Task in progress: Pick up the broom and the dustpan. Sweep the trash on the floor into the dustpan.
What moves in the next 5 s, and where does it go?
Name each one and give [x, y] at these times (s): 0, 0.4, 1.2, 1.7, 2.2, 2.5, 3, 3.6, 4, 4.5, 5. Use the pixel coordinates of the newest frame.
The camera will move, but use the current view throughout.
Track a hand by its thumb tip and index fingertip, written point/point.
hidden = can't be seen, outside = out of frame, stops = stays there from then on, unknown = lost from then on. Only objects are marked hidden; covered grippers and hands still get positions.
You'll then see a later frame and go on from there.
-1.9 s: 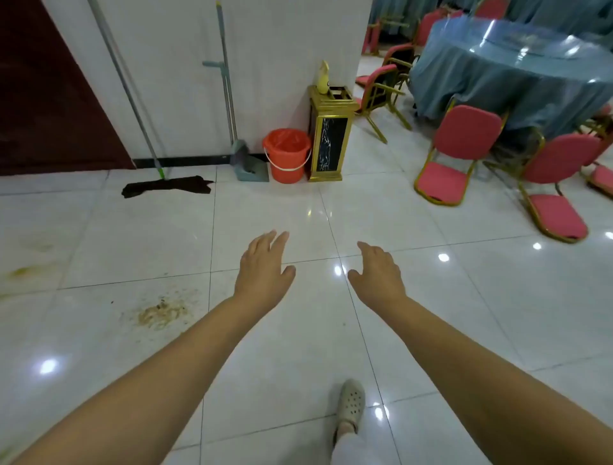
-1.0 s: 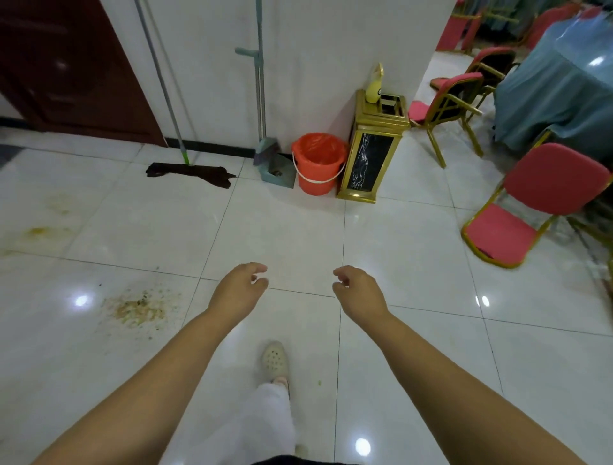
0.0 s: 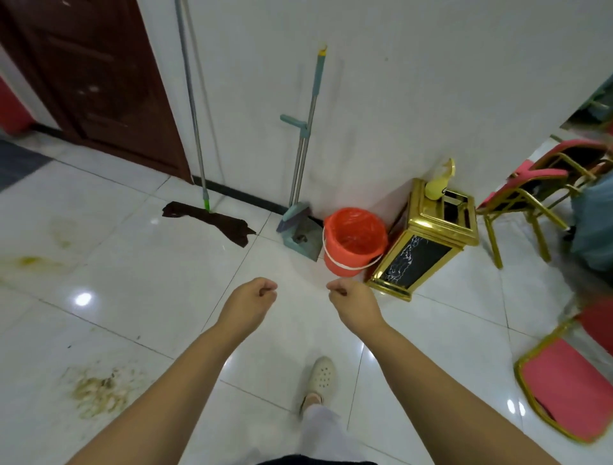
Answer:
teal broom with yellow-tipped handle: [306, 144] [306, 144] [306, 144] [306, 144] [301, 167] [300, 169] [282, 182] [250, 236] [240, 302] [262, 404] outside
teal long-handled dustpan: [303, 237] [303, 237] [303, 237] [304, 140] [301, 141] [303, 150] [312, 169] [300, 242] [318, 349] [394, 417] outside
left hand: [271, 290]/[276, 286] [306, 200]/[306, 199] [304, 123]/[306, 124] [297, 117]/[298, 110] [292, 128]/[289, 130] [294, 138]/[287, 142] [306, 169]/[301, 169] [291, 224]/[302, 234] [294, 295]/[302, 292] [355, 458]/[358, 444] outside
right hand: [333, 292]/[326, 284] [353, 204]/[346, 204] [339, 127]/[335, 129] [321, 108]/[318, 107] [309, 112]/[310, 118] [307, 117]/[308, 109] [298, 137]/[315, 147] [284, 204]/[294, 210] [294, 278]/[302, 284] [339, 380]/[341, 381] outside

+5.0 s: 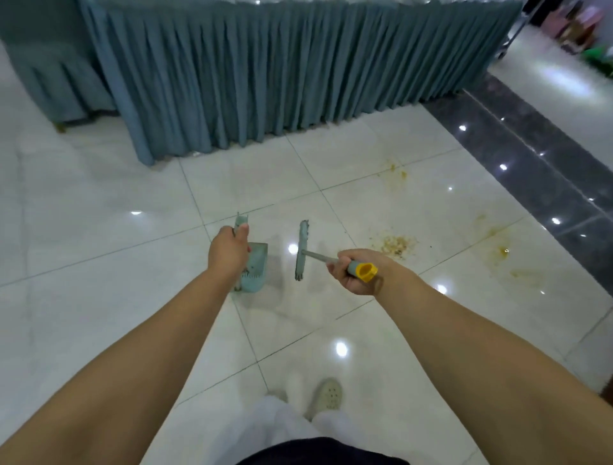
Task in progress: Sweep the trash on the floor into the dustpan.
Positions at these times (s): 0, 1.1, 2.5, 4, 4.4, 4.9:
teal broom with yellow-tipped handle: [328, 259] [269, 282] [328, 345] [468, 299] [438, 300] [382, 273]
teal long-handled dustpan: [250, 267] [173, 283] [240, 322] [402, 299] [402, 285] [350, 245]
left hand: [241, 222]/[242, 239] [185, 259]/[188, 276] [243, 316]/[239, 328] [410, 293]/[407, 308] [412, 277]/[407, 292] [362, 234]/[359, 249]
right hand: [336, 262]/[333, 261] [293, 267]/[290, 266] [366, 350]/[360, 351] [506, 304]/[495, 303] [482, 304]/[471, 301] [415, 268]/[411, 267]

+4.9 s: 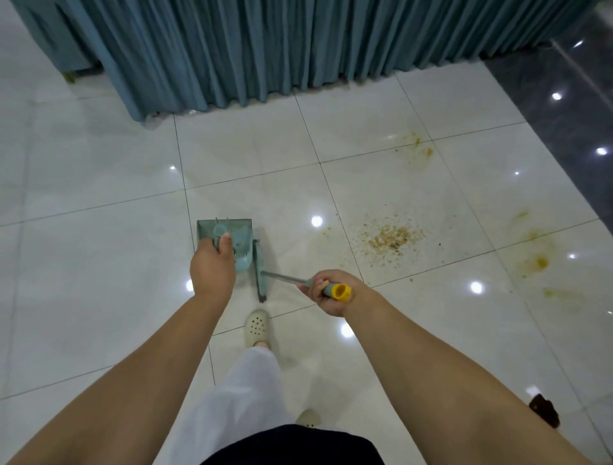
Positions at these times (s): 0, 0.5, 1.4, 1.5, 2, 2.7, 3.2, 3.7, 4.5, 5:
teal broom with yellow-tipped handle: [292, 280] [346, 217] [325, 162] [309, 155] [313, 127] [349, 127] [288, 94] [361, 82] [436, 117] [411, 56]
teal long-handled dustpan: [226, 243] [246, 158] [272, 105] [258, 100] [232, 76] [250, 58] [234, 43] [294, 42] [382, 37] [382, 9]
left hand: [221, 232]/[221, 252] [245, 152]/[245, 169] [267, 101]/[262, 120] [254, 95]/[250, 114] [244, 74]/[242, 94] [246, 54]/[242, 73] [234, 42]/[230, 59] [294, 36]/[289, 49] [380, 26]/[368, 41] outside/[370, 13]
right hand: [313, 285]/[309, 282] [368, 225]/[364, 224] [341, 174]/[339, 170] [322, 164]/[320, 161] [328, 133]/[327, 130] [362, 130]/[362, 137] [303, 102]/[301, 99] [380, 88]/[377, 87] [455, 118]/[442, 131] [424, 62]/[418, 66]

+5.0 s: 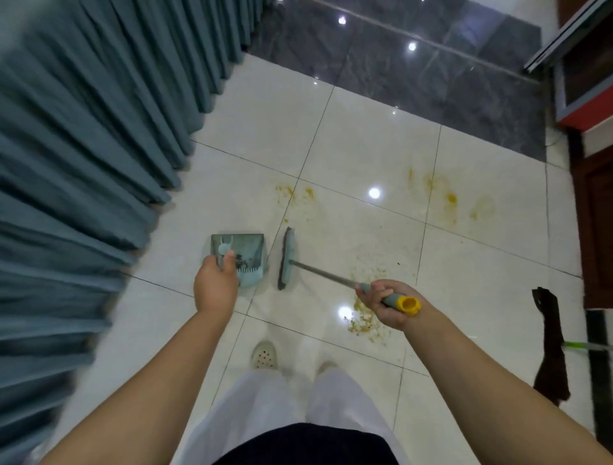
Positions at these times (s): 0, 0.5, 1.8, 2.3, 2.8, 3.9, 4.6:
teal broom with yellow-tipped handle: [337, 279] [371, 265] [412, 158] [439, 175] [435, 158] [459, 179] [492, 254]
teal long-handled dustpan: [239, 258] [257, 221] [350, 89] [374, 67] [391, 67] [429, 103] [496, 140]
pile of yellowish food scraps: [366, 319] [366, 319] [366, 319] [366, 319] [366, 319] [366, 319] [454, 247]
left hand: [226, 249]/[224, 270] [263, 210]/[260, 227] [350, 83]/[341, 100] [375, 67]/[364, 82] [384, 69]/[374, 83] [424, 99]/[410, 111] [497, 135]/[476, 145]
right hand: [370, 289]/[360, 287] [404, 274]/[393, 278] [433, 166]/[430, 165] [461, 185]/[455, 186] [451, 171]/[446, 167] [477, 191]/[462, 195] [515, 273]/[502, 276]

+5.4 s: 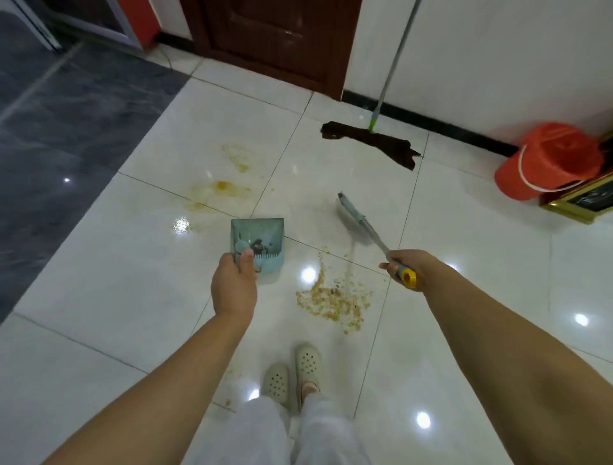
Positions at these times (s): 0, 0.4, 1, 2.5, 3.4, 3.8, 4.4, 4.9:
teal broom with yellow-tipped handle: [377, 242] [368, 292] [413, 346] [499, 361] [456, 219] [421, 237] [443, 313] [427, 248]
teal long-handled dustpan: [258, 244] [270, 257] [292, 279] [417, 281] [361, 166] [348, 178] [349, 251] [292, 227]
left hand: [242, 248]/[245, 267] [254, 261]/[255, 281] [298, 269]/[293, 288] [417, 273]/[404, 288] [353, 166]/[352, 183] [348, 174]/[345, 191] [342, 239]/[335, 252] [282, 212]/[286, 232]
right hand: [388, 256]/[387, 260] [386, 320]/[386, 322] [455, 401]/[445, 386] [531, 395]/[536, 403] [455, 228]/[456, 230] [432, 259]/[430, 263] [478, 342]/[462, 332] [438, 266]/[441, 271]

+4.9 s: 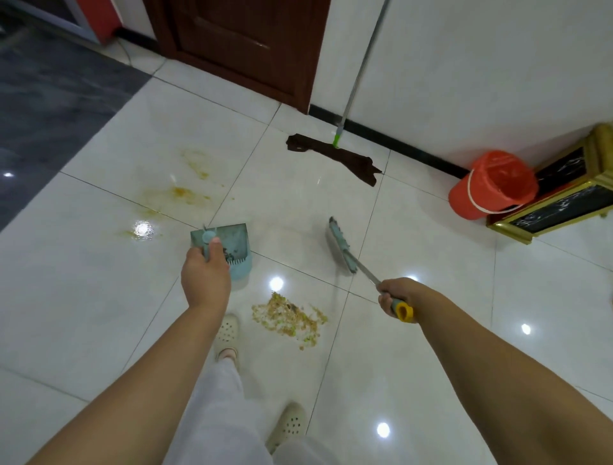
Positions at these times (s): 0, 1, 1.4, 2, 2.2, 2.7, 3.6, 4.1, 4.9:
teal broom with yellow-tipped handle: [366, 272] [253, 184] [250, 212] [301, 274] [329, 298] [365, 370] [313, 454] [359, 445] [302, 463]
teal long-handled dustpan: [222, 250] [123, 130] [139, 170] [187, 276] [204, 302] [235, 344] [144, 462] [158, 435] [167, 430]
pile of yellowish food scraps: [288, 319] [288, 319] [288, 319] [288, 319] [288, 319] [315, 384] [245, 443] [246, 449] [239, 449]
left hand: [210, 235]/[216, 255] [111, 127]/[124, 148] [111, 162]/[128, 186] [158, 262]/[175, 278] [179, 287]/[193, 304] [189, 325]/[202, 339] [110, 420]/[125, 435] [120, 404]/[132, 422] [128, 393]/[137, 417]
right hand: [376, 290]/[378, 296] [261, 204]/[260, 206] [266, 233]/[264, 236] [339, 291]/[331, 284] [376, 314]/[358, 306] [410, 394]/[394, 380] outside outside outside

